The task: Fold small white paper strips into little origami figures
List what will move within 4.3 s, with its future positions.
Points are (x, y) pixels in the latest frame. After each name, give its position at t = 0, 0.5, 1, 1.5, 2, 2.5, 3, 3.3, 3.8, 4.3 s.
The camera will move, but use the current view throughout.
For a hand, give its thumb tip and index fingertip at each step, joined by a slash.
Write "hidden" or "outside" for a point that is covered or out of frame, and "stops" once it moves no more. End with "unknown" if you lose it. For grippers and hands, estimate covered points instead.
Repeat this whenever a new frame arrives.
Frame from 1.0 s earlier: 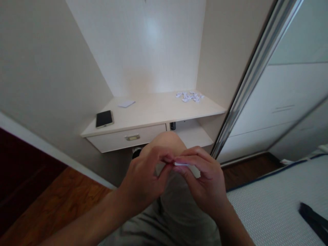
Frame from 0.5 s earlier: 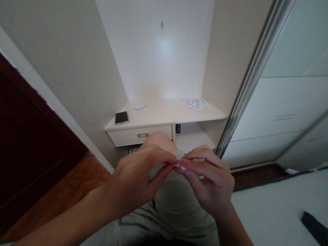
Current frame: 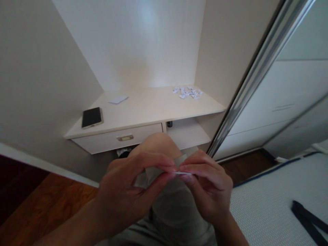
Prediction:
small white folded paper: (182, 174) (166, 137) (168, 132) (169, 131) (168, 133) (168, 133) stops
left hand: (175, 169)/(173, 171) (165, 132)/(165, 134) (169, 128)/(169, 126) (169, 129)/(171, 126) (170, 131)/(173, 128) (168, 132)/(170, 128) (166, 131)/(168, 128) (167, 131)/(167, 130) (166, 131)/(166, 130) (164, 132)/(166, 130)
right hand: (182, 177)/(178, 174) (170, 138)/(167, 139) (171, 133)/(170, 139) (171, 134)/(169, 139) (170, 134)/(168, 141) (170, 134)/(168, 141) (169, 137)/(169, 133) (168, 140)/(171, 131) (168, 137)/(172, 134) (168, 139)/(168, 134)

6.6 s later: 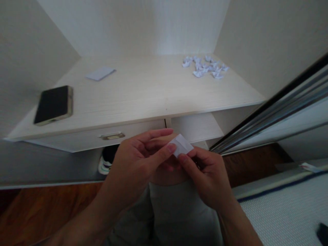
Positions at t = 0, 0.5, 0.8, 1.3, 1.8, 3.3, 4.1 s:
small white folded paper: (181, 146) (179, 149) (177, 149) (173, 152) (172, 152) (174, 157) (174, 147)
left hand: (181, 147)/(175, 132) (186, 152)/(183, 141) (177, 148)/(179, 142) (172, 147)/(172, 147) (170, 149)/(176, 146) (171, 165)/(178, 157) (173, 152)/(180, 148)
right hand: (178, 156)/(180, 172) (185, 152)/(186, 152) (184, 150)/(184, 149) (179, 151)/(176, 150) (176, 151)/(173, 149) (181, 165)/(176, 154) (184, 159)/(180, 152)

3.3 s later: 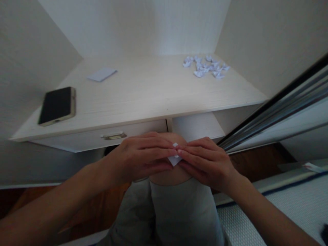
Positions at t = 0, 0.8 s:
small white folded paper: (175, 156) (174, 147)
left hand: (171, 165)/(179, 157) (174, 151)/(181, 147)
right hand: (182, 164)/(177, 154) (185, 158)/(180, 151)

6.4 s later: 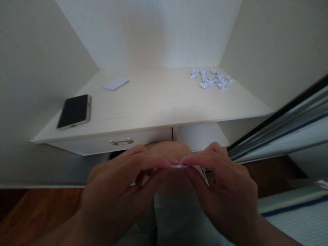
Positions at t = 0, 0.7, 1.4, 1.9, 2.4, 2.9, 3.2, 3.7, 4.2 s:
small white folded paper: (179, 166) (176, 164) (179, 162) (180, 154) (179, 155) (179, 150) (178, 147) (179, 142) (178, 143)
left hand: (169, 170)/(171, 170) (175, 160)/(174, 157) (169, 165)/(180, 163) (175, 164)/(183, 163) (177, 161)/(179, 165) (176, 154)/(175, 155) (177, 150)/(174, 146) (178, 146)/(176, 140) (179, 148)/(177, 140)
right hand: (188, 166)/(182, 169) (174, 165)/(174, 164) (180, 181)/(183, 163) (181, 167)/(183, 164) (181, 164)/(183, 164) (179, 158)/(186, 157) (179, 152)/(185, 151) (180, 146)/(188, 144) (178, 145)/(182, 145)

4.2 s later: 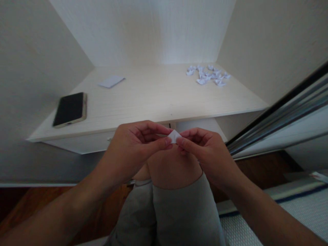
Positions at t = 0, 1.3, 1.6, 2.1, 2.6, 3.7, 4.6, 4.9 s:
small white folded paper: (174, 137) (175, 144) (175, 145) (171, 196) (184, 225) hidden (166, 204) (174, 178)
left hand: (175, 142)/(173, 134) (172, 147)/(175, 133) (168, 148)/(172, 134) unknown
right hand: (174, 139)/(178, 139) (178, 148)/(173, 144) (182, 147)/(175, 144) (185, 207)/(172, 194) (197, 218)/(189, 227) unknown

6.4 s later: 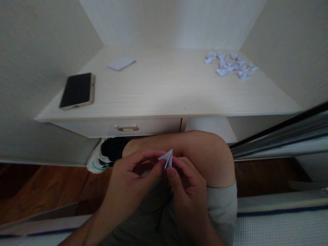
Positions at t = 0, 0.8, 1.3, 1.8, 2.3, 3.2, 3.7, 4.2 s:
small white folded paper: (167, 159) (169, 160) (167, 159) (169, 160) (168, 160) (166, 161) (161, 178) (156, 180)
left hand: (166, 162)/(167, 156) (167, 162)/(170, 159) (165, 161)/(168, 159) (164, 162)/(166, 160) (169, 156)/(168, 162) (164, 159)/(166, 159) (161, 170)/(163, 169) (157, 171)/(154, 166)
right hand: (169, 169)/(162, 161) (170, 164)/(163, 166) (168, 159)/(163, 163) (172, 162)/(166, 163) (171, 157)/(172, 165) (170, 159)/(167, 164) (163, 168)/(165, 170) (158, 171)/(163, 174)

